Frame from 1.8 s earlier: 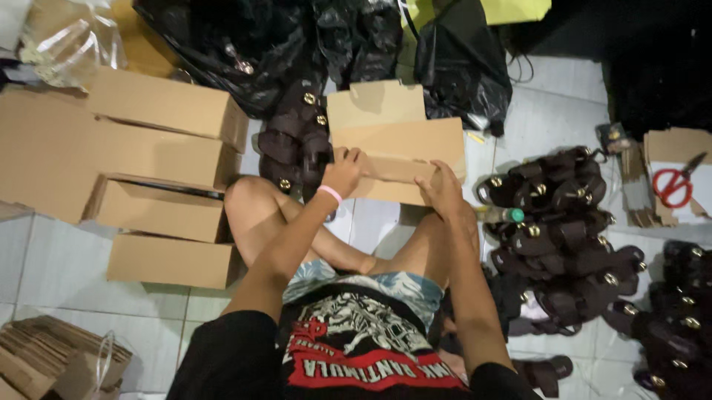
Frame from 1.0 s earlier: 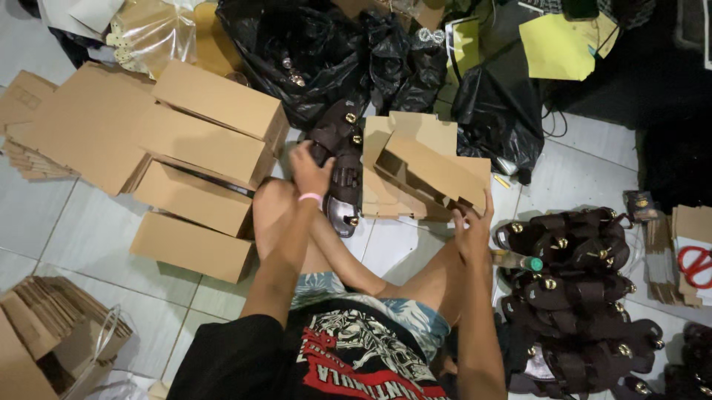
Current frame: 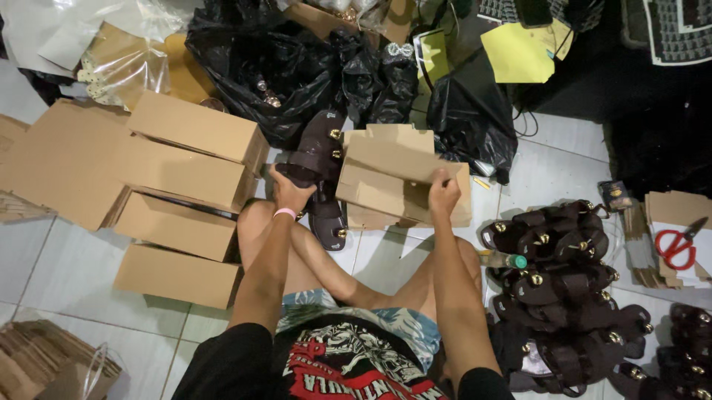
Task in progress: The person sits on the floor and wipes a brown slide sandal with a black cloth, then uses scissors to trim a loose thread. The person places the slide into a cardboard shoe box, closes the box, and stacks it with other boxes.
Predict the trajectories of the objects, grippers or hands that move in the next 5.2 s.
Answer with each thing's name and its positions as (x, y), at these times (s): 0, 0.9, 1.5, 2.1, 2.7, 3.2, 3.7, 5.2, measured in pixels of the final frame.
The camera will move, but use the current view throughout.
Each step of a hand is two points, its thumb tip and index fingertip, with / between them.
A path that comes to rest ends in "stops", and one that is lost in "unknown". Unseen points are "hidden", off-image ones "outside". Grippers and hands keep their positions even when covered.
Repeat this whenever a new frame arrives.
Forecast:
cardboard shoe box: (392, 180) (404, 181) (404, 181) (401, 184) (401, 185) (399, 186) (397, 185) (404, 188)
brown slide sandal: (309, 159) (382, 186) (388, 195) (385, 201) stops
brown slide sandal: (318, 144) (473, 224) (484, 251) (400, 193) (403, 195) (401, 195) (401, 189) (401, 189)
left hand: (319, 181)/(271, 152) (388, 212)/(404, 159) (387, 202)/(385, 182) (365, 182)/(381, 169) (365, 192)/(392, 169) (372, 205)/(382, 162) (356, 173)/(355, 146) (369, 201)/(358, 172)
right hand: (442, 157)/(443, 166) (498, 237)/(503, 238) (523, 287)/(522, 281) (440, 209)/(429, 200) (419, 217)/(415, 205) (414, 218)/(413, 212) (432, 214)/(439, 199) (425, 215)/(444, 188)

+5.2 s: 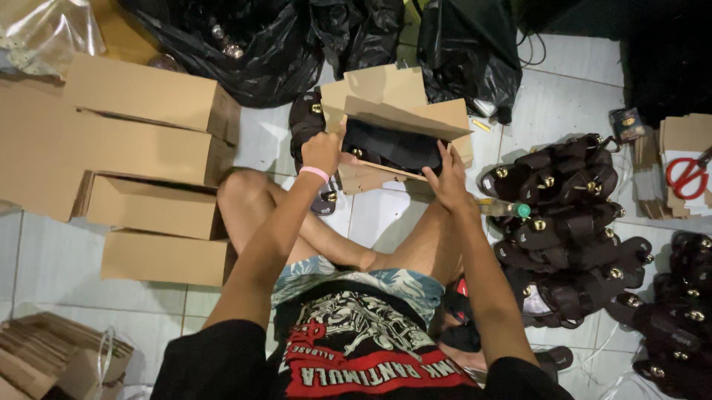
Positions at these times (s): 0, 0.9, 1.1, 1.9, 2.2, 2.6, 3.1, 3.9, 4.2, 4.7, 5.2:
cardboard shoe box: (395, 142) (390, 141) (391, 141) (394, 143) (395, 144) (394, 144) (394, 143) (394, 144) (394, 145) (382, 146) (262, 210)
left hand: (358, 158)/(343, 126) (357, 163)/(339, 114) (359, 162)/(352, 125) (371, 170)/(377, 157) (371, 169)/(376, 161) (370, 167)/(375, 154) (369, 161)/(373, 151) (361, 170)/(372, 159) (360, 168)/(371, 159) (363, 176)/(372, 161) (263, 227)/(234, 213)
right hand: (420, 167)/(440, 136) (397, 173)/(385, 147) (409, 176)/(399, 151) (417, 176)/(409, 160) (412, 177)/(408, 161) (414, 174)/(409, 160) (415, 174)/(413, 157) (413, 180)/(410, 165) (424, 179)/(407, 167) (399, 170)/(406, 118) (311, 248)/(308, 193)

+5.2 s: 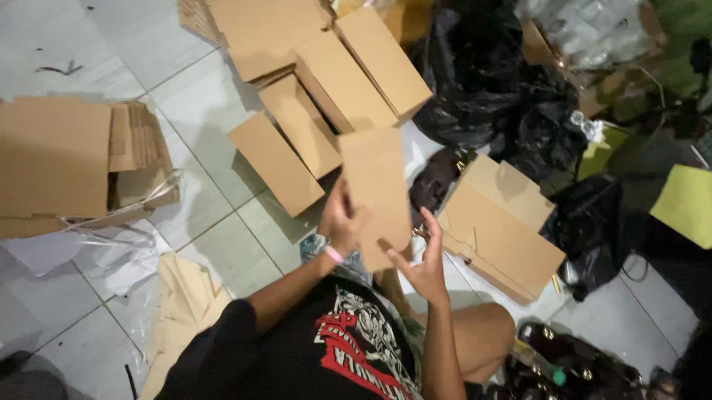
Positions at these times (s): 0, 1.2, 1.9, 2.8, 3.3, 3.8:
cardboard shoe box: (376, 194) (305, 122) stops
cardboard shoe box: (497, 230) (497, 230) (497, 230) (503, 230) (502, 243) (495, 244)
left hand: (368, 206)/(353, 179) (302, 125)/(286, 117) (291, 165)/(249, 155) (461, 236)/(475, 241) (480, 231)/(487, 184) (479, 229)/(491, 223)
right hand: (392, 252)/(427, 214) (382, 65)/(387, 66) (433, 245)/(440, 239) (429, 284)/(432, 277) (488, 265)/(497, 271) (502, 261)/(512, 260)

